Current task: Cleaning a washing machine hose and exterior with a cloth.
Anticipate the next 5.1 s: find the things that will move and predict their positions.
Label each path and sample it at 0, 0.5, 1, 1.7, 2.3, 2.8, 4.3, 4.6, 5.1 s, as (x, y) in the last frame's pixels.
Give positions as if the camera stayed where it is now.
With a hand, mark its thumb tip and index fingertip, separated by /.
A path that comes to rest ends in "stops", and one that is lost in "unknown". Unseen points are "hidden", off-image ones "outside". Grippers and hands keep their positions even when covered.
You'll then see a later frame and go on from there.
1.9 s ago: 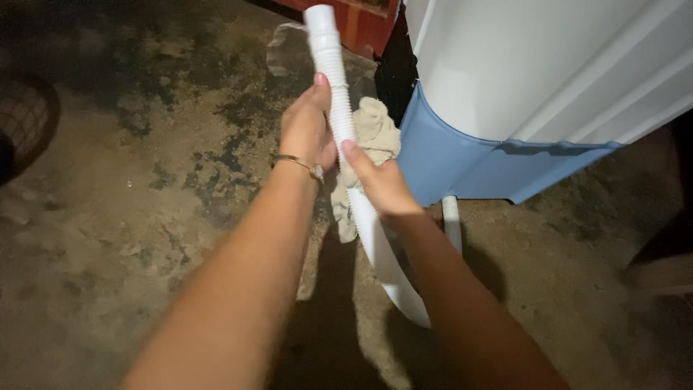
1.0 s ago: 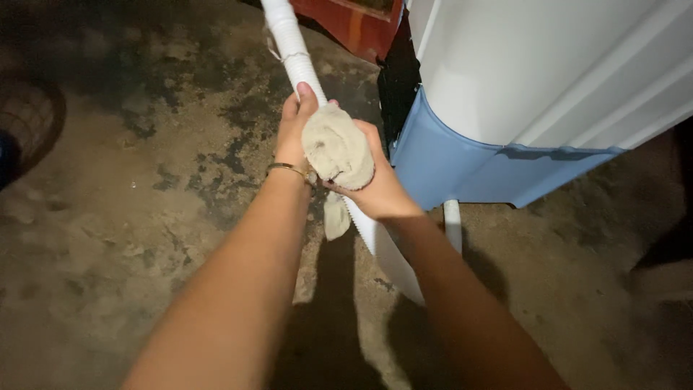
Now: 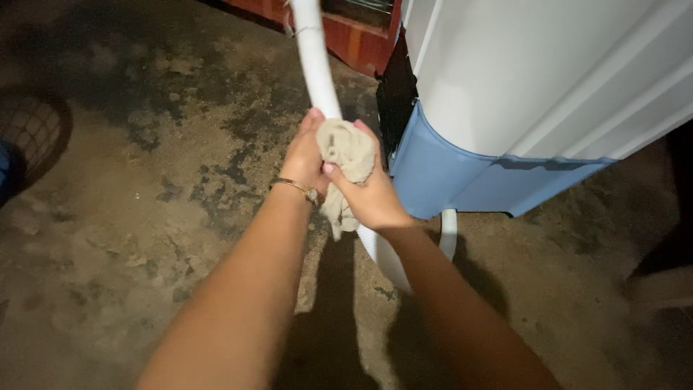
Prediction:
white corrugated drain hose: (353, 204) (357, 195) (353, 195) (345, 173) (363, 161) (332, 143) (326, 143) (331, 152) (318, 155)
beige cloth: (345, 160) (394, 158) (356, 159) (379, 140) (397, 149) (356, 165) (417, 165) (388, 195) (455, 196)
left hand: (314, 113)/(330, 110) (326, 106)/(341, 98) (311, 114)/(318, 104) (281, 98)/(292, 90) (350, 123)/(358, 121) (305, 109)/(305, 104) (312, 118)/(301, 111) (316, 132)/(314, 127) (296, 134)/(300, 130)
right hand: (334, 161)/(342, 134) (390, 147)/(381, 152) (333, 165)/(348, 138) (378, 143)/(357, 156) (391, 141)/(370, 163) (346, 188)/(357, 150) (409, 175)/(407, 167) (359, 213)/(376, 200) (443, 194)/(445, 190)

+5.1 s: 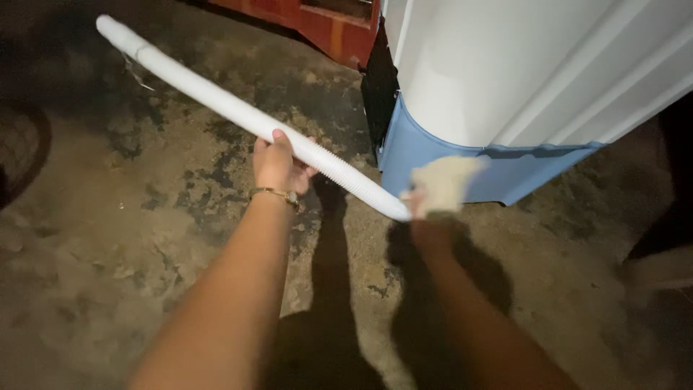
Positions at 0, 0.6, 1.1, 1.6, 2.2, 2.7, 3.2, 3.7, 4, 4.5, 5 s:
white corrugated drain hose: (303, 149) (297, 166) (299, 194) (289, 183) (297, 169) (297, 167) (335, 213) (339, 225) (339, 211) (352, 186) (364, 200)
beige cloth: (443, 184) (450, 222) (442, 217) (426, 217) (299, 162) (307, 194) (313, 108) (302, 143) (325, 114) (284, 32) (349, 50)
left hand: (279, 129)/(284, 126) (271, 144)/(278, 138) (276, 166)/(282, 161) (272, 163)/(271, 154) (276, 156)/(283, 151) (275, 111)/(282, 102) (337, 147)/(326, 129) (284, 117)/(284, 102) (270, 95)/(293, 87) (292, 90)/(291, 70) (304, 86)/(304, 75)
right hand: (430, 183)/(433, 178) (424, 210)/(416, 228) (435, 214)/(428, 218) (406, 215)/(400, 224) (305, 160)/(322, 131) (295, 188)/(302, 171) (283, 104)/(338, 65) (289, 118)/(309, 113) (332, 73)/(333, 85) (266, 8)/outside (376, 14)/(358, 29)

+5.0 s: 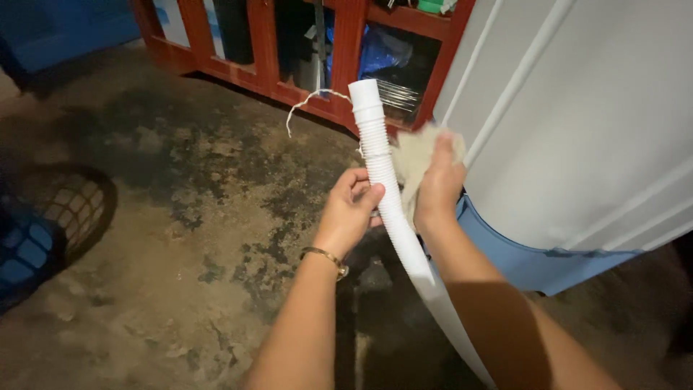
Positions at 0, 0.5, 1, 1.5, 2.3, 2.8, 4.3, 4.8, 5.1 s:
white corrugated drain hose: (429, 287) (434, 305) (406, 333) (370, 348) (360, 355) (356, 366) (366, 368) (369, 368) (374, 366)
beige cloth: (418, 160) (394, 176) (401, 205) (379, 211) (369, 213) (388, 229) (409, 228) (415, 237) (400, 209)
left hand: (382, 187)/(379, 176) (384, 216)/(387, 195) (398, 194)/(375, 182) (366, 219)/(365, 180) (353, 219)/(355, 197) (367, 235)/(368, 207) (397, 224)/(390, 190) (399, 236)/(392, 200) (383, 226)/(380, 197)
right hand: (446, 140)/(424, 144) (380, 167)/(393, 153) (399, 192)/(400, 188) (366, 170)/(379, 165) (358, 196)/(378, 182) (375, 219)/(383, 205) (417, 194)/(413, 183) (469, 186)/(444, 191) (391, 217)/(406, 186)

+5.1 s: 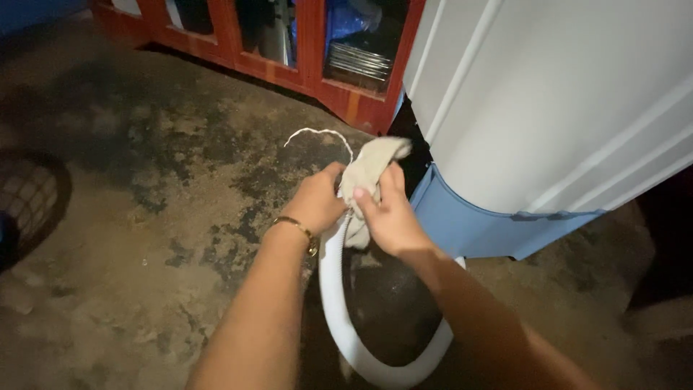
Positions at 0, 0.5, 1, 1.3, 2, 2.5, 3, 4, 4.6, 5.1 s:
white corrugated drain hose: (346, 338) (378, 311) (410, 274) (431, 252) (469, 226) (481, 211) (480, 197) (466, 229) (459, 248) (424, 303)
beige cloth: (366, 182) (510, 79) (520, 107) (592, 80) outside outside outside (550, 108) (534, 116) (555, 80)
left hand: (351, 201)/(346, 172) (376, 147)/(354, 124) (422, 75)/(380, 13) (466, 65)/(427, 16) (514, 2)/outside outside outside (503, 44)/outside (494, 61)/(462, 9) (421, 134)/(397, 106)
right hand: (358, 191)/(372, 158) (497, 100)/(509, 51) (539, 106)/(526, 70) (609, 55)/(665, 2) outside outside outside (547, 128)/(558, 79) (524, 137)/(563, 120) (528, 115)/(575, 99)

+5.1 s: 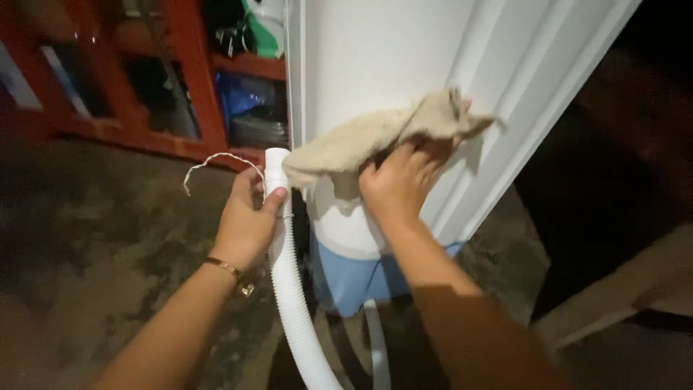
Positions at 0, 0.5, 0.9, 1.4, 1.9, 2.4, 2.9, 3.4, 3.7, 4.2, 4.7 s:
white corrugated drain hose: (306, 352) outside outside outside outside outside outside outside stops
beige cloth: (384, 132) (354, 282) (325, 314) (294, 297) (287, 308) (251, 284) (240, 276) (227, 270) (230, 272) stops
left hand: (281, 193)/(260, 170) (281, 257)/(269, 242) (251, 275)/(218, 264) (279, 294)/(262, 258) (281, 303)/(259, 278) (250, 278)/(222, 269) (236, 268)/(209, 265) (223, 266)/(193, 266) (225, 266)/(196, 264) (229, 264)/(202, 263) (229, 264)/(203, 264)
right hand: (372, 162)/(405, 144) (363, 277)/(386, 280) (328, 284)/(336, 289) (293, 274)/(288, 289) (292, 306)/(279, 287) (321, 298)/(314, 296) (344, 294)/(340, 295) (384, 315)/(388, 314) (377, 274)/(353, 290) (368, 263)/(325, 285) (303, 271)/(281, 302)

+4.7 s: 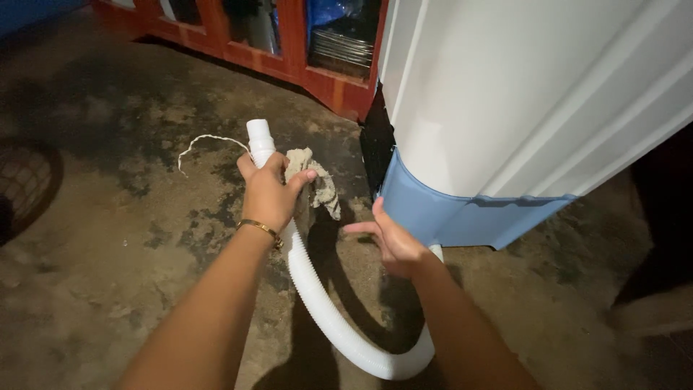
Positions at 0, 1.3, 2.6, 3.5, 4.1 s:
white corrugated drain hose: (346, 341) (363, 336) (316, 352) stops
beige cloth: (314, 181) (387, 183) (390, 184) (369, 188) (378, 184)
left hand: (313, 173)/(287, 169) (376, 188)/(333, 134) (378, 191)/(375, 165) (347, 180)/(354, 157) (356, 186)/(362, 170)
right hand: (380, 196)/(348, 225) (403, 173)/(387, 161) (405, 147)/(395, 153) (376, 154)/(371, 136) (399, 150)/(375, 146)

